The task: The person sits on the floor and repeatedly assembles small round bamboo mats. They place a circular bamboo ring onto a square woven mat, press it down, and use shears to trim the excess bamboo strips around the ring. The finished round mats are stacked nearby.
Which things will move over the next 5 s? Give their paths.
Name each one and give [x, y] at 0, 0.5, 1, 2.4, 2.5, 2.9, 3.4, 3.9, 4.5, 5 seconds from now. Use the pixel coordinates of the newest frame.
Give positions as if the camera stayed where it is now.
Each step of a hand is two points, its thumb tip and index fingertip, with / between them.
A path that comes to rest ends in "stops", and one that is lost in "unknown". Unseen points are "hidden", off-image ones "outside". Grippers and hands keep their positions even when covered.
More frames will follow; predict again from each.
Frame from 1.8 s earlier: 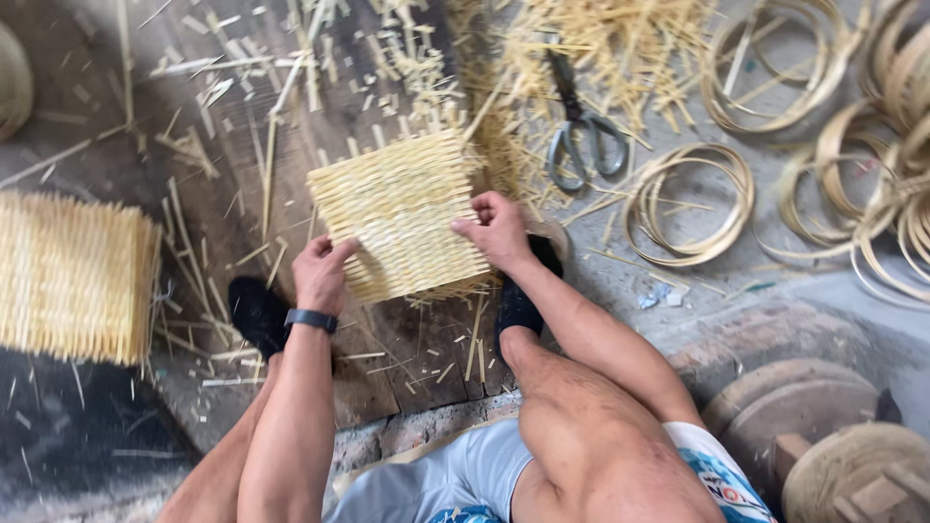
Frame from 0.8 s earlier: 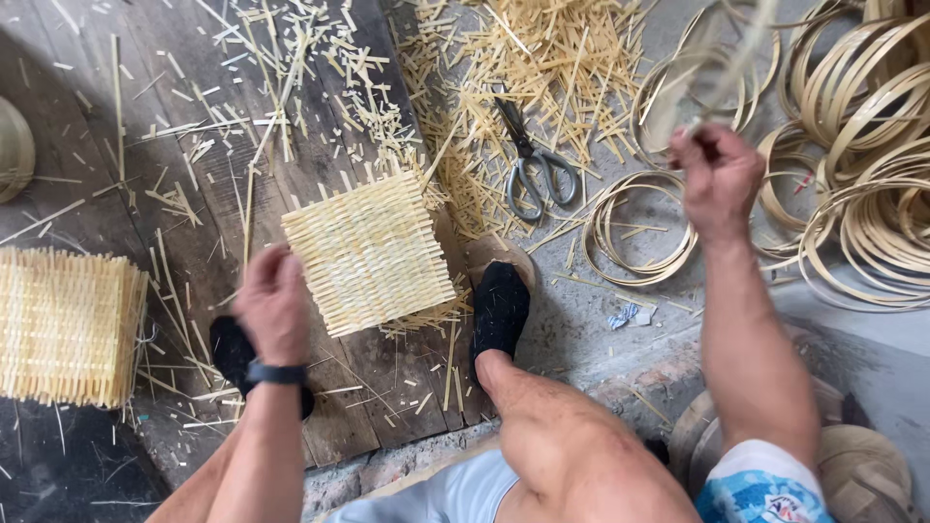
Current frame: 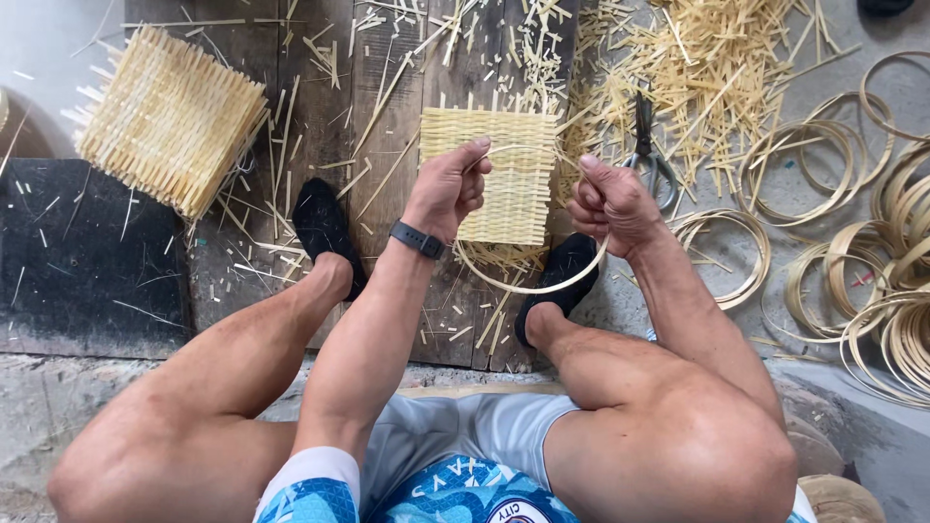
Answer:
thin bamboo ring: [529, 218] [556, 214] [543, 265] [513, 173] [513, 179] [495, 152] [481, 170] stops
left hand: [483, 140]/[486, 166] [485, 169]/[509, 163] [495, 128]/[510, 202] [458, 102]/[449, 136] [454, 101]/[444, 137] [435, 109]/[437, 122] [434, 168]/[427, 160] [436, 165]/[428, 163] [436, 171]/[427, 176] [440, 173]/[425, 168]
right hand: [593, 154]/[605, 198] [628, 142]/[635, 129] [510, 203]/[507, 188] [593, 103]/[593, 154] [590, 107]/[599, 155] [558, 146]/[559, 140] [532, 163]/[534, 151] [534, 165]/[538, 160] [532, 171]/[538, 176] [537, 169]/[541, 164]

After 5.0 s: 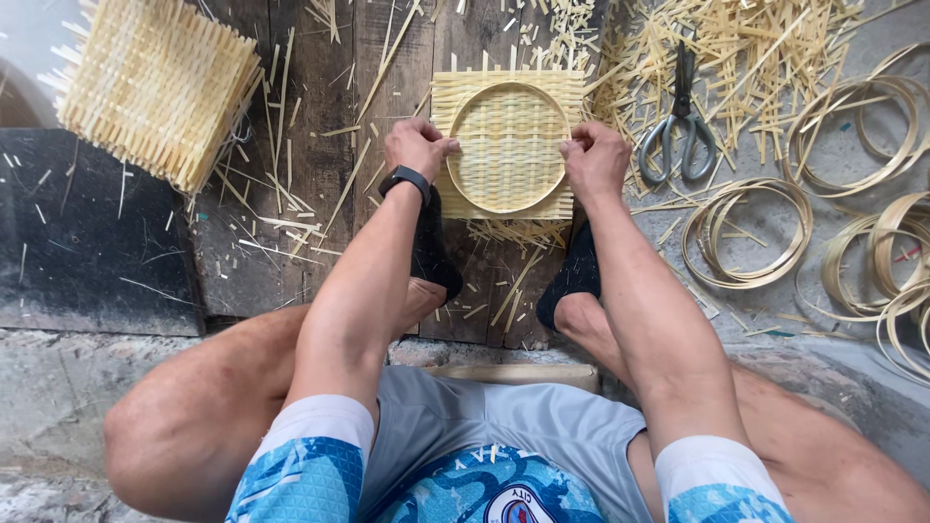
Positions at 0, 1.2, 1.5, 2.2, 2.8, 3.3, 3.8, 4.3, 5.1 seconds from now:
square woven bamboo mat: [507, 144] [509, 140] [518, 123] [509, 157] [508, 165] [514, 168] [557, 121] [520, 199] [524, 187]
thin bamboo ring: [507, 148] [513, 150] [517, 135] [511, 156] [511, 162] [517, 168] hidden hidden hidden
metal shears: [680, 112] [680, 112] [680, 112] [680, 112] [680, 112] [680, 112] [680, 112] [680, 112] [669, 140]
left hand: [454, 145]/[436, 138] [474, 110]/[464, 99] [511, 75]/[505, 76] [513, 84]/[500, 90] [472, 113]/[460, 106] [474, 129]/[466, 141] [533, 152]/[532, 128] [459, 224]/[467, 216] [564, 202]/[511, 149]
right hand: [567, 144]/[573, 138] [541, 159]/[563, 128] [467, 206]/[475, 138] [531, 82]/[534, 94] [476, 96]/[490, 106] [542, 52]/[549, 87] [803, 215]/[806, 201] [509, 233]/[529, 159] [641, 175]/[673, 160]

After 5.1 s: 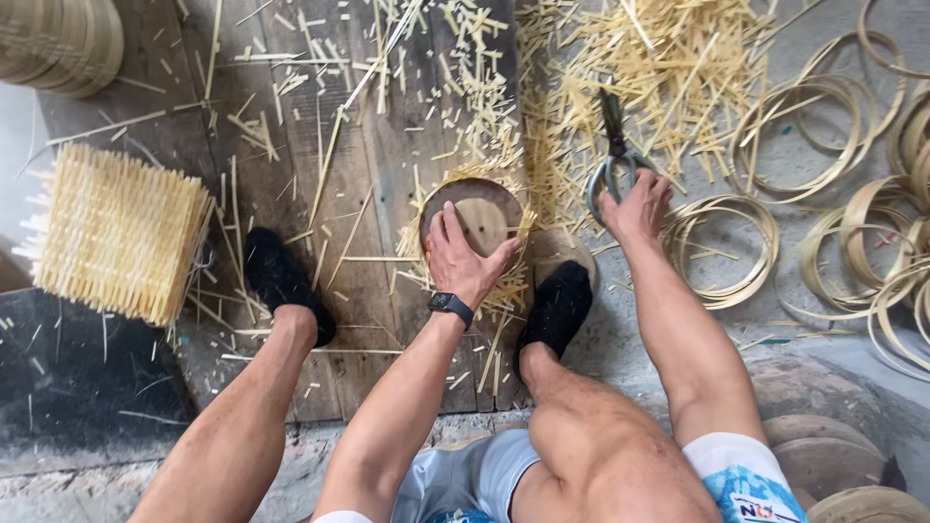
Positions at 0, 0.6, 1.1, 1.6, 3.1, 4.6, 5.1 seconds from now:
square woven bamboo mat: [472, 231] [484, 212] [485, 213] [487, 210] [495, 223] hidden hidden
metal shears: [618, 154] [596, 205] [584, 193] [576, 188] [561, 190] stops
round wooden disc mould: [472, 227] [485, 209] [486, 209] [488, 207] [496, 219] stops
left hand: [506, 241]/[442, 203] [503, 247]/[475, 178] [506, 252]/[497, 180] [511, 246]/[490, 178] [507, 254]/[493, 183] [508, 256]/[497, 189] [491, 263]/[517, 202]
right hand: [603, 191]/[634, 170] [587, 232]/[624, 209] [592, 202]/[617, 196] [585, 202]/[613, 190] [592, 200]/[608, 193] [588, 201]/[609, 198] [593, 186]/[612, 195]

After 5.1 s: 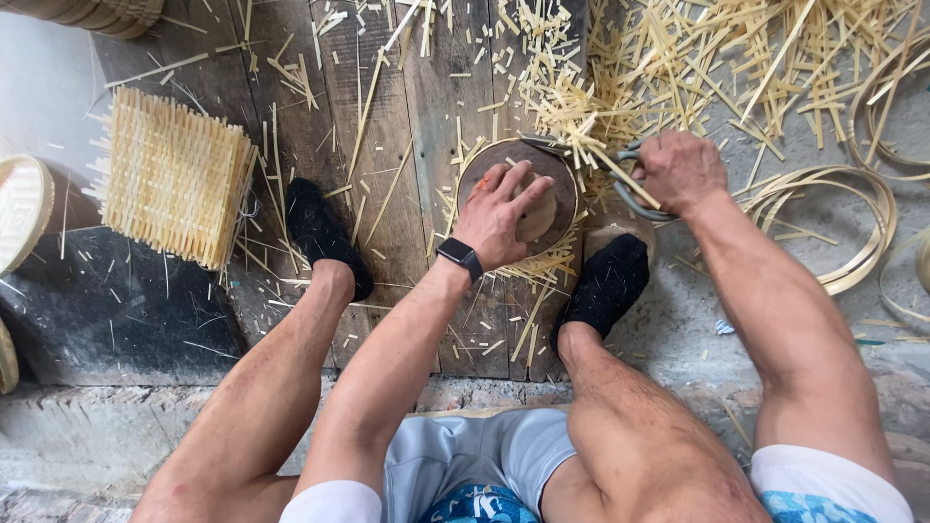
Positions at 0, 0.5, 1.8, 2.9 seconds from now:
thin bamboo ring: [517, 198] [518, 199] [530, 212] [519, 192]
metal shears: [603, 161] [607, 159] [707, 98] [707, 98]
round wooden disc mould: [517, 198] [518, 199] [530, 214] [521, 190]
left hand: [518, 244]/[549, 179] [503, 245]/[559, 191] [475, 191]/[466, 195] [483, 225]/[484, 230]
right hand: [640, 155]/[662, 166] [639, 160]/[661, 164] [589, 212]/[599, 203] [561, 219]/[578, 203]

